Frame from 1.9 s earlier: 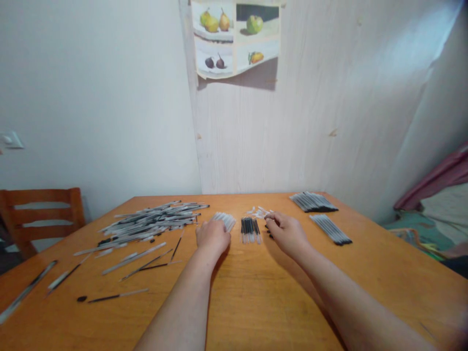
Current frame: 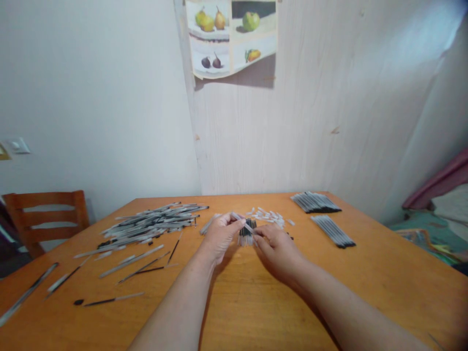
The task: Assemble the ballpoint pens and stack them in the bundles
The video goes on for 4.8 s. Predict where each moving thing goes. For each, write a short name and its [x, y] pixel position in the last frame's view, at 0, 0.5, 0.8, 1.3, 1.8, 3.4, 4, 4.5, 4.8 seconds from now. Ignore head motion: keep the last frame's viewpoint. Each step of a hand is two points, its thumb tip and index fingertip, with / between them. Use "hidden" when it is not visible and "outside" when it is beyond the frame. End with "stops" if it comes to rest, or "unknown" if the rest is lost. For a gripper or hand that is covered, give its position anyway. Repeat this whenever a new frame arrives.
translucent pen barrel: [244, 223] [232, 224] [231, 226] [225, 222] [221, 222] [227, 223] [236, 226] [237, 226] [242, 244]
black ink refill: hidden hidden hidden hidden hidden [243, 221] [251, 225] [264, 202] [275, 209]
left hand: [246, 221]/[245, 221] [235, 213]/[235, 220] [232, 213]/[234, 220] [227, 210]/[229, 217] [223, 208]/[224, 216] [226, 213]/[227, 219] [234, 213]/[237, 216] [238, 216]/[242, 219] [254, 232]/[255, 236]
right hand: [257, 238]/[254, 242] [271, 228]/[266, 232] [268, 237]/[265, 239] [260, 240]/[257, 241] [245, 236]/[248, 241] [245, 227]/[250, 233] [246, 228]/[249, 229] [274, 200]/[276, 200] [292, 200]/[294, 199]

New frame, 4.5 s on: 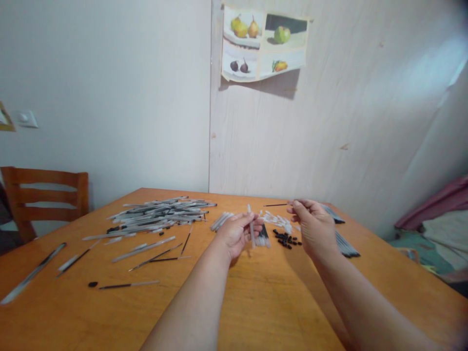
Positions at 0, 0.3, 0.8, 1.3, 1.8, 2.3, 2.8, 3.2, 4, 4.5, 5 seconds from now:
translucent pen barrel: [252, 225] [256, 243] [258, 248] [259, 250] [260, 253] [259, 248] [258, 246] [259, 247] [258, 243] [257, 243] [261, 249]
black ink refill: [282, 205] [291, 213] [292, 216] [290, 220] [288, 223] [273, 229] hidden hidden hidden hidden hidden
small black pen end plug: hidden hidden hidden hidden hidden hidden hidden hidden hidden [291, 239] [283, 223]
left hand: [255, 215]/[258, 219] [271, 232]/[269, 237] [274, 239]/[272, 244] [276, 243]/[273, 247] [276, 244]/[273, 250] [274, 239]/[273, 245] [273, 235]/[272, 241] [273, 234]/[272, 241] [272, 233]/[270, 238] [272, 233]/[270, 239] [276, 240]/[273, 245]
right hand: [294, 204]/[293, 204] [309, 205]/[310, 205] [308, 205]/[306, 205] [301, 208]/[302, 206] [298, 209]/[303, 210] [279, 219]/[280, 224] [275, 224]/[272, 229] [276, 224]/[271, 224] [291, 244]/[293, 247] [293, 247]/[296, 249] [286, 227]/[284, 227]

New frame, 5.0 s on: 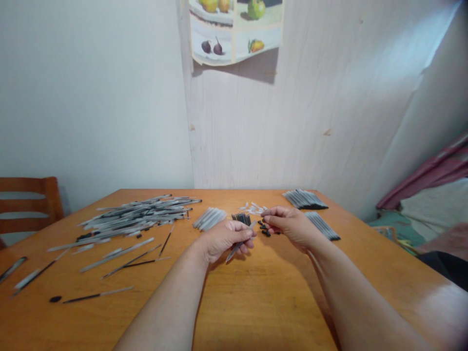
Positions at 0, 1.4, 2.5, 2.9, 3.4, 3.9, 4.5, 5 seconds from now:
small black pen end plug: [263, 215] [258, 222] [259, 224] [259, 227] hidden hidden hidden hidden
right hand: [265, 219]/[264, 219] [259, 223]/[258, 219] [258, 222]/[262, 228] [257, 221]/[266, 232] [262, 211]/[266, 230] [257, 218]/[267, 231] [260, 218]/[261, 228] [262, 215]/[257, 222]

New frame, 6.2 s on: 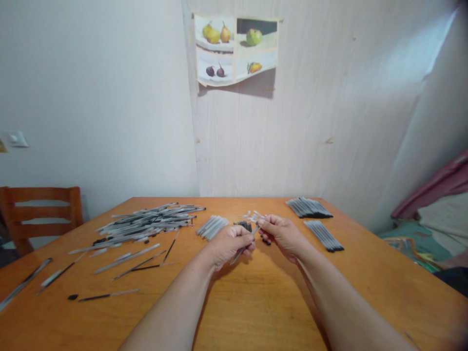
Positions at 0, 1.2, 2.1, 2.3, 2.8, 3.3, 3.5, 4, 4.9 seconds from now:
translucent pen barrel: [245, 245] [247, 244] [236, 234] [235, 233] [233, 231] [233, 232] [231, 228] [226, 219] [228, 222]
small black pen end plug: [258, 225] [258, 224] [242, 211] [239, 210] [238, 208] [237, 208] [233, 205] [216, 203] [214, 205]
small translucent pen tip: hidden hidden [285, 226] [285, 226] [286, 225] [287, 225] [288, 224] [256, 225] [242, 240]
left hand: [257, 237]/[252, 244] [259, 237]/[252, 242] [244, 224]/[241, 229] [242, 222]/[239, 227] [240, 221]/[238, 226] [239, 220]/[237, 226] [236, 218]/[235, 223] [227, 212]/[225, 215] [228, 212]/[225, 216]
right hand: [259, 221]/[263, 230] [257, 220]/[262, 228] [290, 217]/[287, 218] [290, 225]/[285, 221] [291, 232]/[287, 232] [293, 234]/[293, 235] [291, 228]/[290, 230] [256, 229]/[257, 229] [244, 242]/[244, 244]

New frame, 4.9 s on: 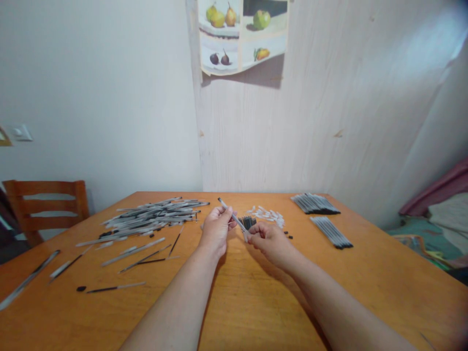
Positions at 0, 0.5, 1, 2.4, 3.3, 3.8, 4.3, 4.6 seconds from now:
translucent pen barrel: [233, 216] [236, 216] [236, 215] [236, 214] [253, 220] [286, 207] [345, 225] [345, 228]
small translucent pen tip: [248, 235] [251, 230] [252, 228] [250, 228] [264, 208] [270, 199] [331, 215] hidden
left hand: [234, 206]/[231, 211] [237, 208]/[233, 213] [238, 209]/[235, 214] [238, 209]/[236, 209] [252, 227]/[256, 224] [251, 223]/[252, 212] [253, 225]/[254, 218] [254, 226]/[253, 219]
right hand: [250, 237]/[250, 239] [251, 232]/[250, 234] [252, 229]/[250, 233] [253, 226]/[251, 233] [266, 222]/[265, 231] [306, 220]/[304, 225] [361, 237]/[358, 241] [356, 238]/[356, 242]

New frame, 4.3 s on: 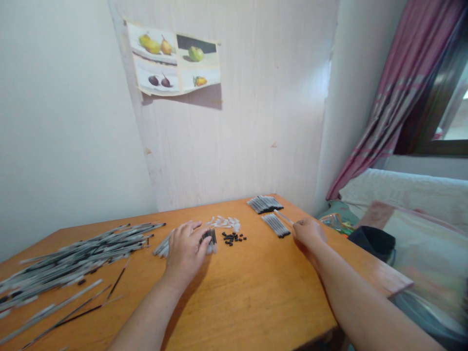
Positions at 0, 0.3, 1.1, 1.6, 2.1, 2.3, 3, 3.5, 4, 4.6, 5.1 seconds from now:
left hand: [208, 239]/[209, 231] [208, 239]/[209, 232] [208, 239]/[207, 232] [207, 238]/[206, 233] [204, 236]/[203, 231] [200, 233]/[198, 230] [169, 235]/[171, 232] [166, 238]/[169, 236] [162, 246]/[165, 243] [161, 257]/[162, 254] [160, 257]/[162, 256]
right hand: [297, 226]/[296, 230] [295, 228]/[296, 231] [293, 229]/[291, 232] [294, 227]/[292, 231] [296, 225]/[293, 229] [296, 224]/[292, 226] [273, 224]/[269, 224] [222, 248]/[220, 250] [198, 252]/[195, 252] [212, 244]/[208, 246] [213, 242]/[209, 247]

